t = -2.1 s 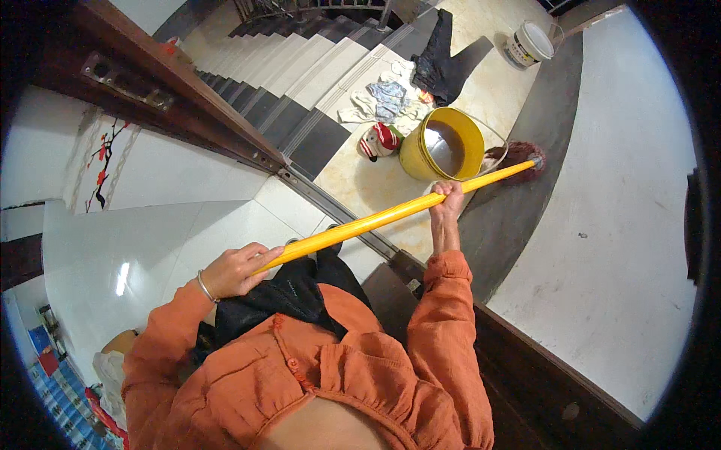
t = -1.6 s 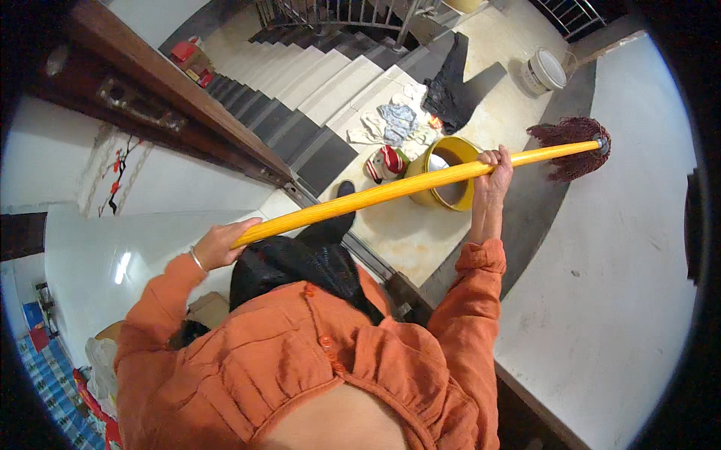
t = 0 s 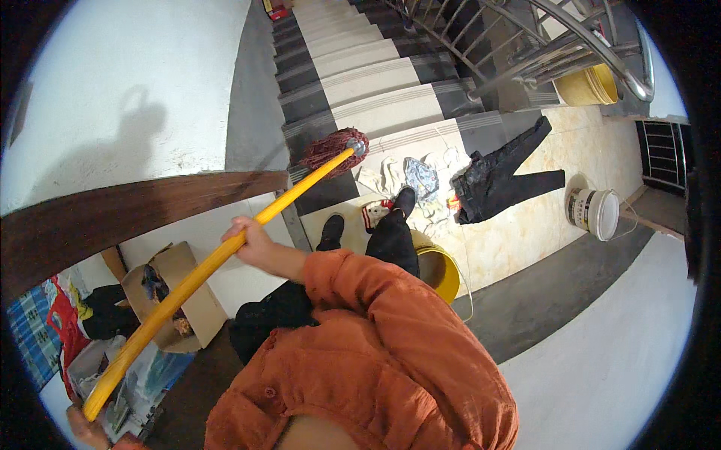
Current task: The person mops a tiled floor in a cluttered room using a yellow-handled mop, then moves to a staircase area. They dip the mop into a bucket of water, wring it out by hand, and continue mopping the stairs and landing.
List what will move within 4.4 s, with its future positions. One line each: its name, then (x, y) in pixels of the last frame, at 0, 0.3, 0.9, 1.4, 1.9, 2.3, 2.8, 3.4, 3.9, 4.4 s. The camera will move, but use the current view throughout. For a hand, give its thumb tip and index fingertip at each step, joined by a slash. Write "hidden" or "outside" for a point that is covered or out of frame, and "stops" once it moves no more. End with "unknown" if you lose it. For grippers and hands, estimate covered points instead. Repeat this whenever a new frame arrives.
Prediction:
yellow-handled mop with red strings: (257, 222) (316, 210) (450, 167) (531, 150) (594, 154) (624, 165) (646, 186) (667, 192) (664, 200) (662, 206)
left hand: (92, 400)/(78, 393) (143, 355)/(138, 357) (191, 273)/(185, 283) (232, 83)/(220, 103) (449, 3)/(443, 5) (536, 39)/(534, 39) (666, 141)/(665, 121) unknown
right hand: (237, 219)/(244, 226) (317, 190)/(326, 197) (450, 148)/(456, 155) (529, 134)/(532, 139) (601, 143)/(603, 147) (629, 160)/(630, 163) (627, 180)/(627, 186) (638, 193)/(636, 198) (626, 196)/(626, 199) (629, 200)/(629, 204)

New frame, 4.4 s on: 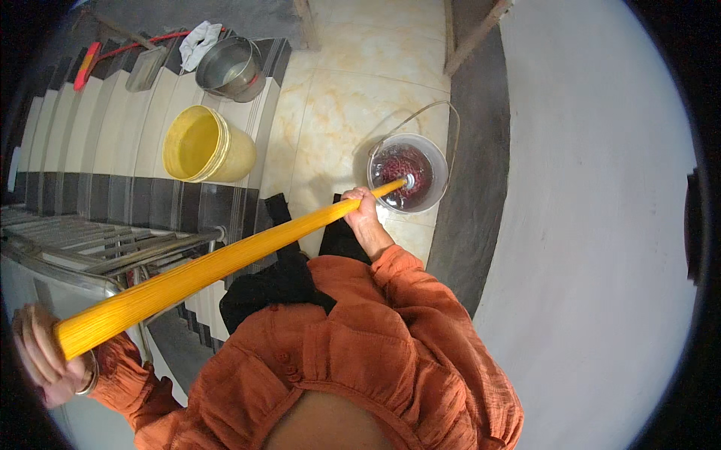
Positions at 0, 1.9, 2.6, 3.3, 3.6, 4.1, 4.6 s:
yellow-handled mop with red strings: (321, 218) (315, 256) (319, 233) (263, 301) (256, 306) (293, 254) (302, 249)
right hand: (355, 185)/(360, 194) (341, 212)/(342, 214) (371, 198)/(375, 200) (330, 234)/(330, 238) (331, 232)/(333, 238) (366, 200)/(368, 203) (371, 199)/(374, 200)

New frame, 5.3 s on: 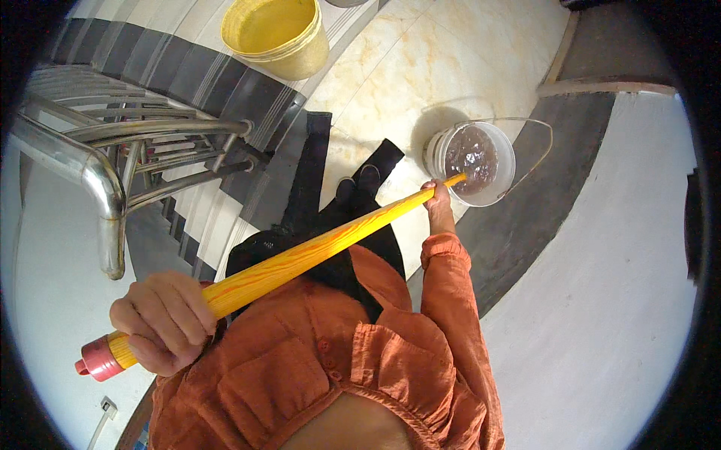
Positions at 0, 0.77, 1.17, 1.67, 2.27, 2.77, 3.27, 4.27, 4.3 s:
yellow-handled mop with red strings: (366, 225) (368, 230) (362, 234) (316, 153) (291, 148) (276, 172) (323, 143) (362, 171) (362, 170)
black slip-on shoe with red insole: (368, 180) (368, 180) (368, 180) (368, 180) (368, 180) (368, 180) (368, 180) (402, 257) (403, 257)
left hand: (134, 346)/(151, 339) (167, 359)/(177, 353) (188, 375)/(191, 363) unknown
right hand: (432, 179)/(433, 182) (434, 179)/(437, 183) (436, 180)/(438, 183) (400, 167)/(404, 164) (390, 173)/(395, 172) (388, 181)/(394, 183) (418, 157)/(413, 151) (409, 268)/(399, 268) (411, 269)/(400, 268)

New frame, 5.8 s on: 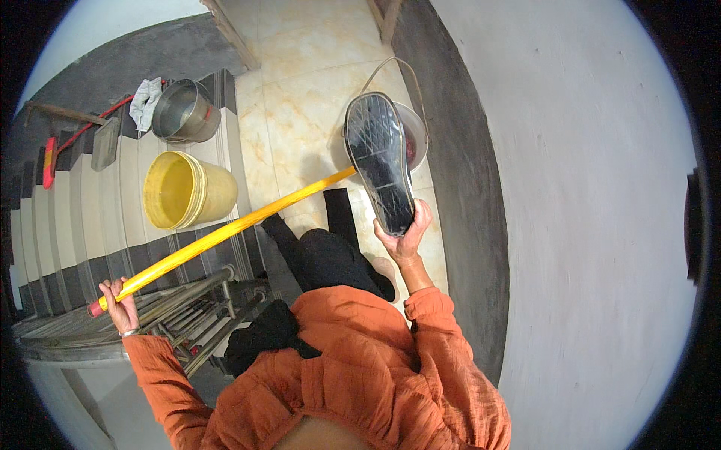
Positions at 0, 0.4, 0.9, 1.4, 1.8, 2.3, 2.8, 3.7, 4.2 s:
yellow-handled mop with red strings: (265, 213) (264, 211) (260, 214) (267, 209) (262, 211) (259, 213) (247, 219) (239, 221) (233, 229)
black slip-on shoe with red insole: (380, 163) (380, 168) (366, 167) (363, 241) (342, 225) stops
right hand: (379, 220)/(417, 199) (373, 222)/(417, 200) (367, 222)/(407, 195) (381, 244)/(382, 255) (377, 248)/(384, 258) (401, 265)/(401, 271) (392, 250)/(390, 256) (376, 221)/(374, 229) (326, 169)/(327, 180)

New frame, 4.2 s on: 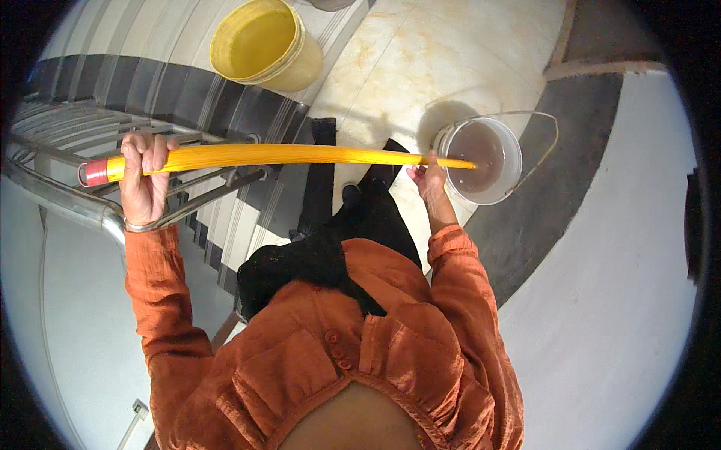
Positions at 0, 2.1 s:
yellow-handled mop with red strings: (332, 155) (364, 166)
right hand: (433, 152)/(423, 158) (440, 150)/(442, 159)

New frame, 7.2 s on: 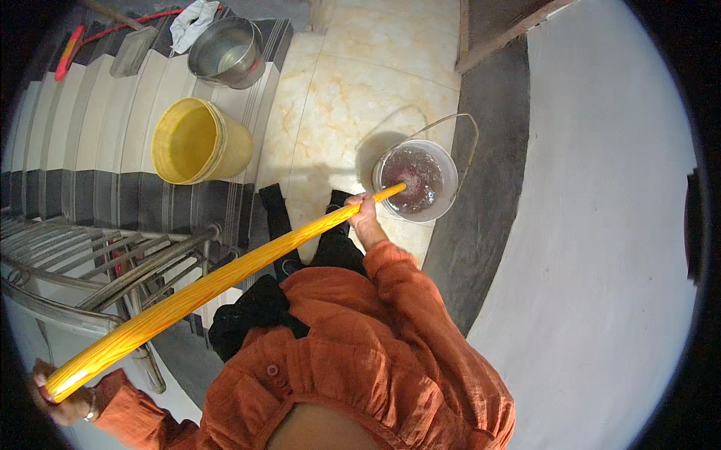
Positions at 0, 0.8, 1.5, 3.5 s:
yellow-handled mop with red strings: (306, 232) (311, 203) (239, 266) (297, 214)
right hand: (363, 191)/(365, 197) (362, 177)/(365, 184) (293, 221)/(294, 230) (349, 177)/(350, 181)

